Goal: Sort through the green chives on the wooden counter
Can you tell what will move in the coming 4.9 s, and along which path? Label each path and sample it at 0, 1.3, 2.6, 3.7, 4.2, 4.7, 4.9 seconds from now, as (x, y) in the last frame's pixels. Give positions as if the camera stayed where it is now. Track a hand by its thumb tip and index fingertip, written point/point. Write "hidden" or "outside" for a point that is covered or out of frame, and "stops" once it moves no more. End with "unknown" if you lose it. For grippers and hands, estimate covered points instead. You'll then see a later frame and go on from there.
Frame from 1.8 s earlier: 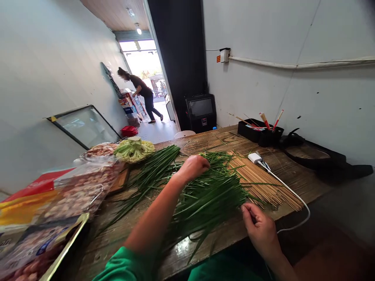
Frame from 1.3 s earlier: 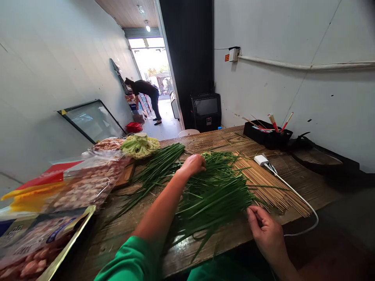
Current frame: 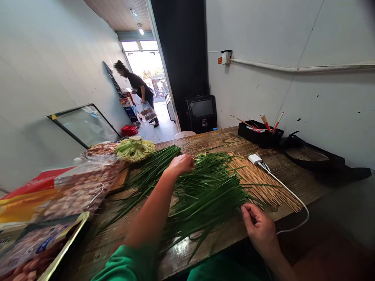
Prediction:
left hand: (191, 168)/(193, 169) (213, 170)/(216, 169) (209, 167)/(212, 163) (213, 166)/(216, 170) (212, 160)/(215, 163) (204, 167)/(206, 168) (203, 170)/(204, 170)

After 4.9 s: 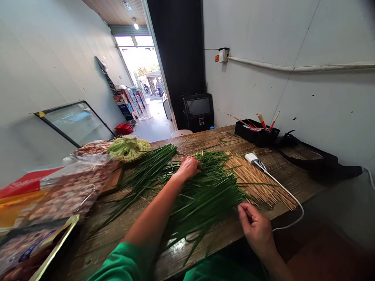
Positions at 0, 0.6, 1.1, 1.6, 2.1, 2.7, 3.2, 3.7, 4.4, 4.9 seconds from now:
single green chive stalk: hidden hidden hidden (201, 155) (198, 156) (191, 154) (195, 151) (199, 171) (205, 163) (202, 164)
left hand: (200, 170)/(201, 170) (192, 159)/(193, 159) (188, 163)/(189, 164) (200, 165)/(201, 159) (198, 158)/(194, 164) (188, 157)/(193, 151) (192, 156)/(193, 154) (202, 167)/(197, 171) (205, 164)/(207, 164) (199, 165)/(202, 165)

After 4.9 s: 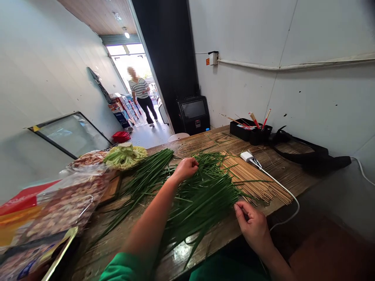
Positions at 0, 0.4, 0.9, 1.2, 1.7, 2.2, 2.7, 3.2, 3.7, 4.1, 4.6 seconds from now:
single green chive stalk: (198, 166) (206, 169) (215, 175) (215, 174) (216, 173) (217, 172) hidden hidden hidden hidden hidden
single green chive stalk: hidden hidden hidden hidden hidden hidden hidden hidden hidden (198, 162) (192, 151)
left hand: (195, 168)/(198, 167) (207, 169)/(207, 170) (217, 176)/(217, 177) (217, 177)/(217, 176) (219, 174)/(218, 175) (218, 174)/(219, 174) (218, 176)/(220, 174) (188, 158)/(189, 159) (191, 169)/(194, 169) (198, 164)/(199, 163) (193, 153)/(192, 151)

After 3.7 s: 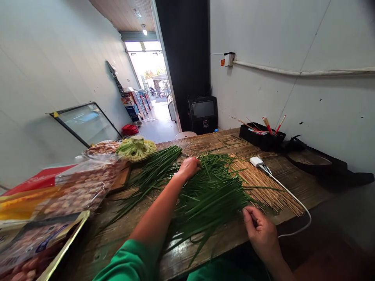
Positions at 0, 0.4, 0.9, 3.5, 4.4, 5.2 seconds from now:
single green chive stalk: hidden (208, 162) (204, 150) hidden (228, 175) (228, 175)
left hand: (199, 168)/(201, 169) (208, 164)/(209, 163) (205, 152)/(204, 151) (227, 173)/(229, 173) (230, 177)/(230, 177) (230, 177)/(230, 176)

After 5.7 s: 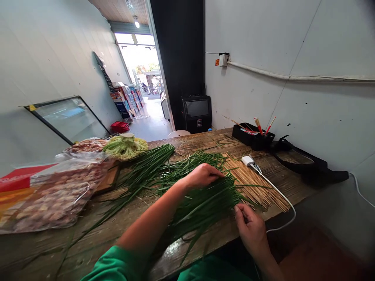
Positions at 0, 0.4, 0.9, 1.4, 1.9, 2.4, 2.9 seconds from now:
skewered bunch of green chives: (205, 203) (205, 203) (232, 157) (234, 94) (208, 116) (147, 90) (154, 155)
left hand: (217, 176)/(225, 177) (199, 176)/(191, 152) (192, 167)/(191, 168) (162, 106)/(193, 118) (179, 166)/(181, 174) (169, 190)/(175, 182) (140, 186)/(148, 183)
right hand: (236, 207)/(233, 211) (235, 210)/(234, 213) (266, 173)/(263, 172) (287, 101)/(277, 109) (232, 109)/(230, 113) (175, 84)/(175, 88) (180, 143)/(180, 147)

